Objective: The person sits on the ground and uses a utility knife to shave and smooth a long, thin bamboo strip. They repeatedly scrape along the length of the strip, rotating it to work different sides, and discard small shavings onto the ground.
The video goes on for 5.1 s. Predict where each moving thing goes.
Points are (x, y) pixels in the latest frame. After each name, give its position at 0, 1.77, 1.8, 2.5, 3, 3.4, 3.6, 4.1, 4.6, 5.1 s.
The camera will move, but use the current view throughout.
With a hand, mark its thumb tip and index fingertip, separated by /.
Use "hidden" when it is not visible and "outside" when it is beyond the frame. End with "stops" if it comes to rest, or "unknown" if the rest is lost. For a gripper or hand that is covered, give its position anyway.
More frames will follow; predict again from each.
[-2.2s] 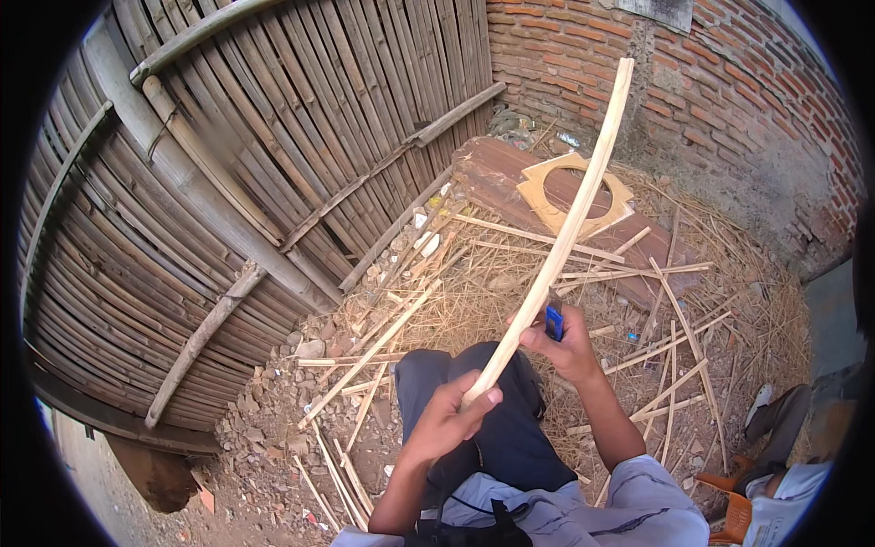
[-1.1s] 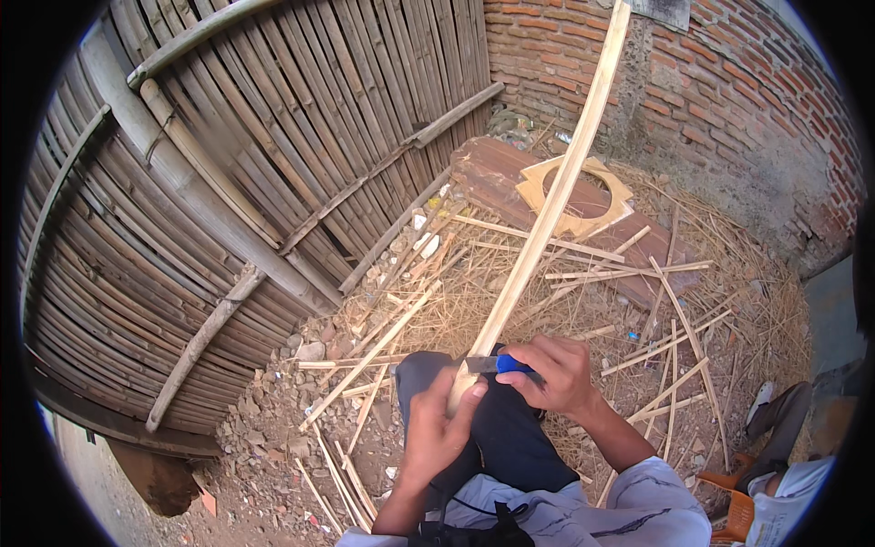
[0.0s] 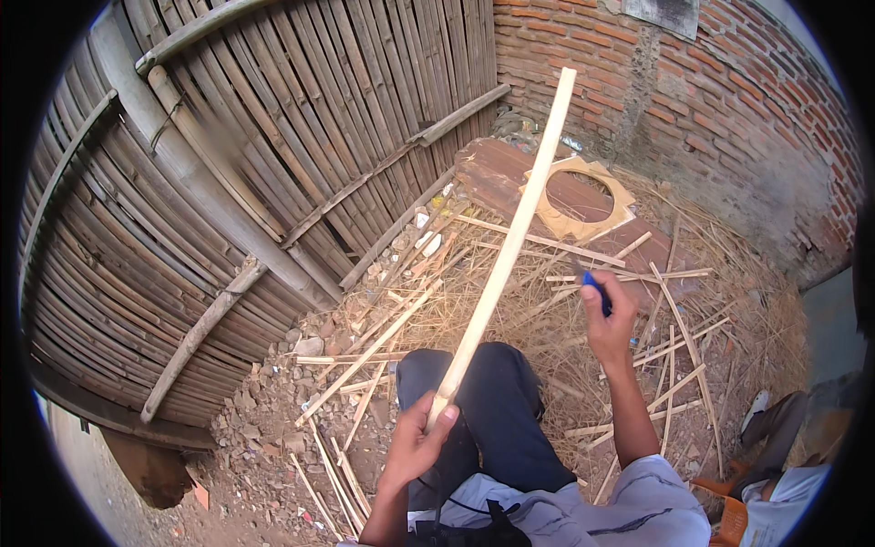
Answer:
long thin bamboo strip: (513, 246) (542, 264) (542, 264) (461, 236) (486, 242) (498, 253) (513, 266) (510, 272) (497, 281) (477, 276)
blue utility knife: (595, 290) (543, 305) (543, 305) (638, 286) (597, 266) (586, 261) (566, 235) (559, 224) (540, 252) (503, 287)
left hand: (454, 406)/(453, 415) (467, 393)/(459, 395) (467, 391)/(460, 393) (408, 364)/(412, 375) (445, 328)/(450, 341) (468, 326)/(477, 342) (489, 311)/(497, 332) (515, 289)/(516, 308) (496, 306)/(496, 318) (482, 307)/(478, 308)
right hand: (579, 286)/(585, 281) (511, 313)/(507, 304) (510, 313)/(507, 305) (624, 281)/(616, 275) (577, 270)/(568, 248) (563, 262)/(554, 227) (542, 244)/(529, 213) (531, 233)/(523, 231) (516, 254)/(513, 248) (496, 300)/(500, 280)

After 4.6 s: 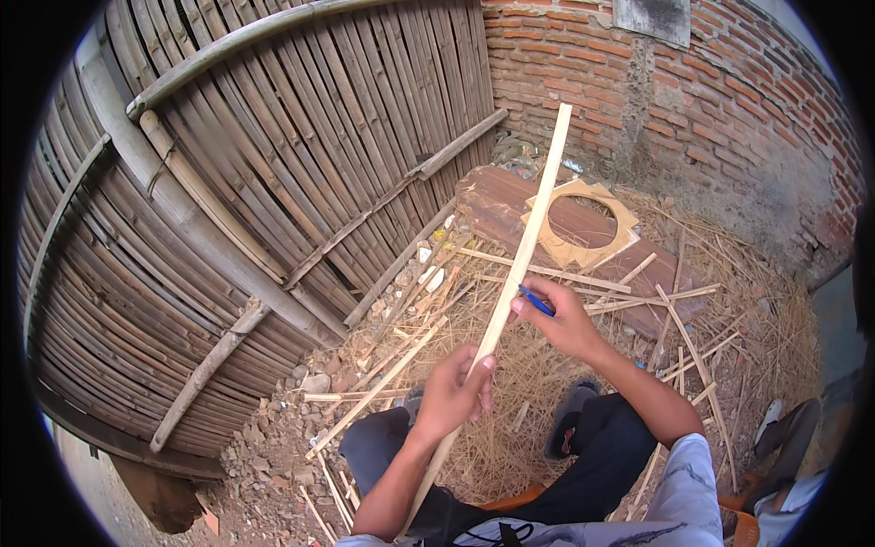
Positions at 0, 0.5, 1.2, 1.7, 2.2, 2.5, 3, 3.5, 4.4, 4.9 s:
long thin bamboo strip: (492, 332) (473, 327) (467, 329) (480, 348) (459, 342) (461, 342) (486, 361) (463, 348) (508, 373) (444, 361)
blue utility knife: (536, 301) (499, 338) (487, 346) (581, 231) (490, 350) (475, 360) (563, 248) (525, 327) (634, 232) (591, 329)
left hand: (492, 358)/(493, 368) (478, 359)/(475, 358) (476, 354)/(474, 354) (476, 375)/(478, 397) (473, 370)/(471, 381) (472, 364)/(467, 382) (476, 390)/(471, 406) (467, 380)/(463, 385) (499, 400)/(492, 418) (432, 363)/(453, 351)
right hand: (511, 305)/(509, 296) (491, 353)/(496, 330) (484, 357)/(489, 341) (568, 228)/(572, 228) (487, 358)/(488, 340) (475, 368)/(474, 350) (555, 246)/(558, 243) (515, 337)/(521, 320) (626, 223)/(629, 228) (585, 342)/(590, 333)

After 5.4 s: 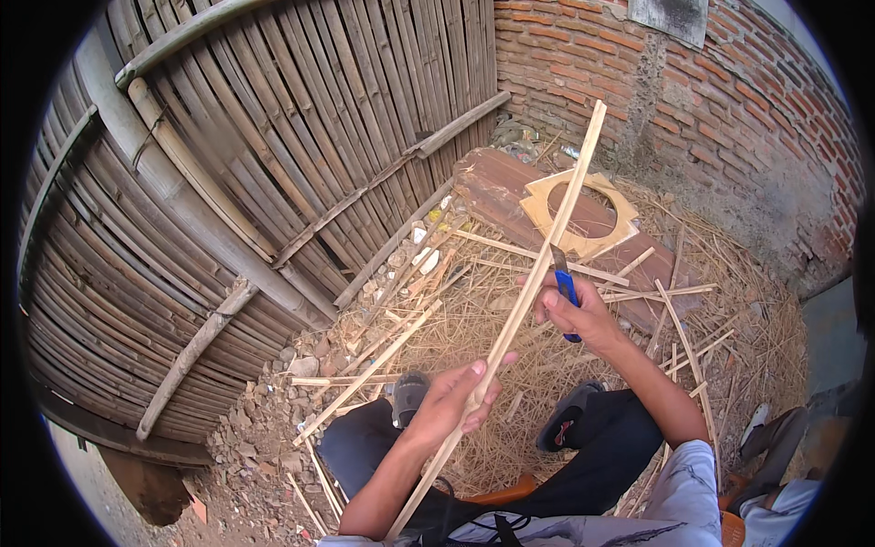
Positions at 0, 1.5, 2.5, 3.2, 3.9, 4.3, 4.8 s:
long thin bamboo strip: (500, 347) (252, 353) (423, 327) (495, 319) (536, 292) (548, 244) (534, 199)
blue utility knife: (565, 284) (562, 296) (570, 309) (605, 272) (625, 301) (536, 350) (511, 373)
left hand: (481, 361)/(507, 357) (236, 342)/(245, 321) (412, 328)/(399, 320) (446, 381)/(431, 350) (451, 417)/(433, 413) (487, 398)/(484, 394) (509, 386)/(476, 358)
right hand: (543, 293)/(525, 290) (538, 312)/(530, 302) (553, 309)/(547, 275) (570, 297)/(577, 275) (592, 294)/(607, 255) (528, 366)/(535, 344) (509, 387)/(517, 363)

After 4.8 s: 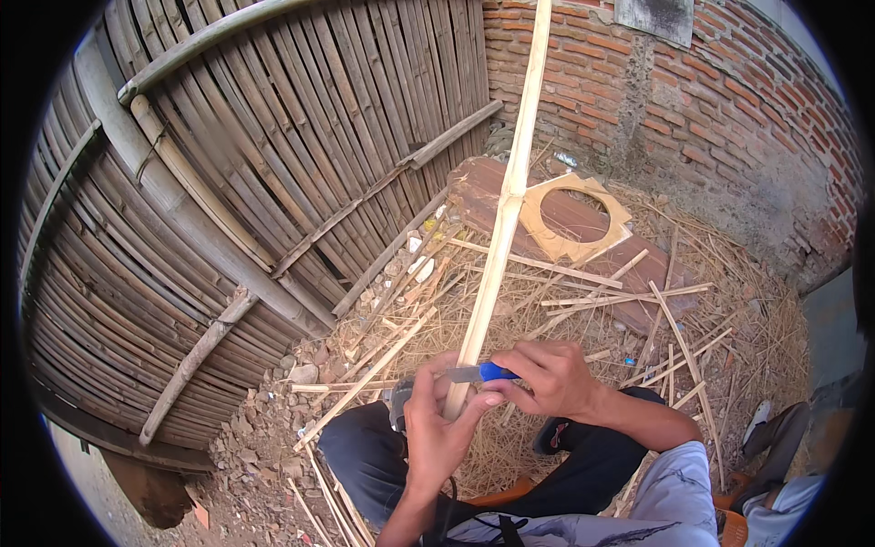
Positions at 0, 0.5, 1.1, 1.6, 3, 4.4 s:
long thin bamboo strip: (510, 205) (507, 207) (508, 224) (509, 230) (532, 247) (535, 275)
blue utility knife: (492, 372) (488, 377) (544, 297) (543, 301) (557, 276) (567, 277)
left hand: (490, 384)/(458, 358) (491, 385)/(479, 378) (479, 387)/(472, 405) (473, 392)/(482, 384) (458, 424)/(459, 403) (456, 425)/(450, 410)
right hand: (490, 386)/(498, 362) (490, 386)/(493, 364) (525, 316)/(536, 298) (528, 313)/(540, 294) (545, 285)/(559, 270) (536, 293)/(542, 266)

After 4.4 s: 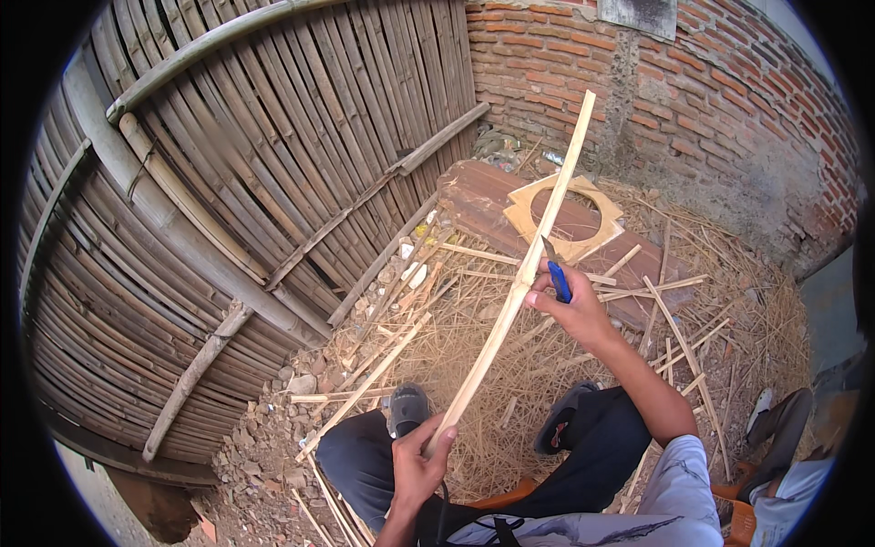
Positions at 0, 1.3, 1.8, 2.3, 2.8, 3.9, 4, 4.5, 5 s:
long thin bamboo strip: (525, 278) (488, 253) (539, 226) (529, 187) (522, 180) (531, 251) (530, 235) (514, 222) (523, 265)
blue utility knife: (558, 278) (554, 292) (547, 313) (518, 345) (495, 371) (549, 281) (535, 304) (502, 342) (549, 266)
left hand: (453, 430)/(447, 415) (435, 417)/(442, 400) (475, 406)/(477, 387) (465, 404)/(477, 411) (462, 397)/(472, 423) (459, 423)/(460, 442) (459, 417)/(461, 437) (460, 403)/(462, 436) (456, 424)/(454, 450)
right hand: (527, 296)/(532, 268) (531, 300)/(536, 277) (505, 334)/(508, 317) (507, 361)/(514, 334) (489, 386)/(496, 360) (539, 291)/(546, 272) (524, 314)/(531, 295) (497, 356)/(502, 333) (539, 270)/(545, 256)

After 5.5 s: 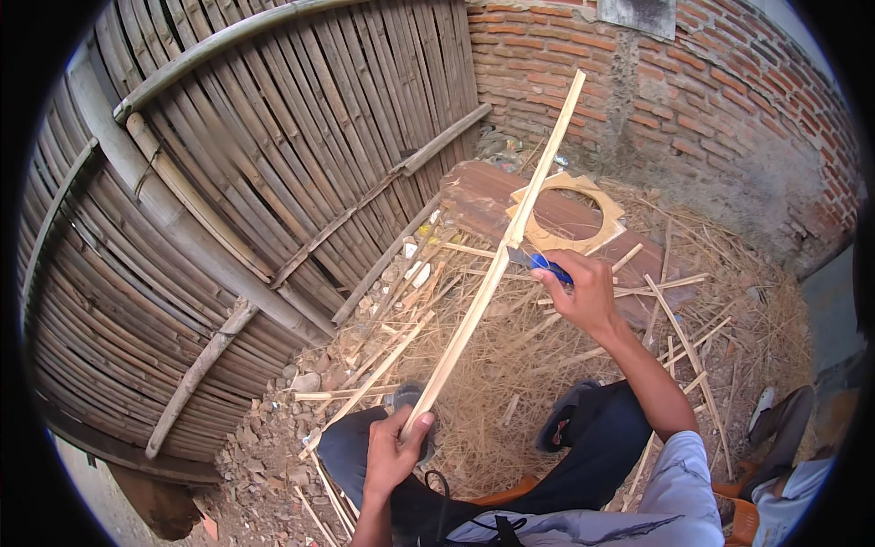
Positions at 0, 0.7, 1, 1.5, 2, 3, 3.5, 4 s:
long thin bamboo strip: (502, 260) (543, 261) (539, 263) (547, 269) (525, 266) (501, 194) (513, 183) (519, 196)
blue utility knife: (547, 267) (573, 260) (573, 262) (584, 260) (592, 257) (539, 300) (493, 357) (492, 353)
left hand: (430, 414)/(425, 434) (445, 422)/(436, 439) (444, 422)/(436, 440) (444, 425)/(444, 435) (428, 425)/(426, 448) (459, 391)/(461, 402) (467, 384)/(467, 391) (462, 387)/(461, 393)
right hand: (536, 272)/(545, 258) (550, 261)/(536, 256) (546, 270)/(541, 266) (562, 272)/(560, 277) (571, 254)/(564, 235) (530, 310)/(532, 292) (488, 370)/(495, 346) (490, 365)/(495, 343)

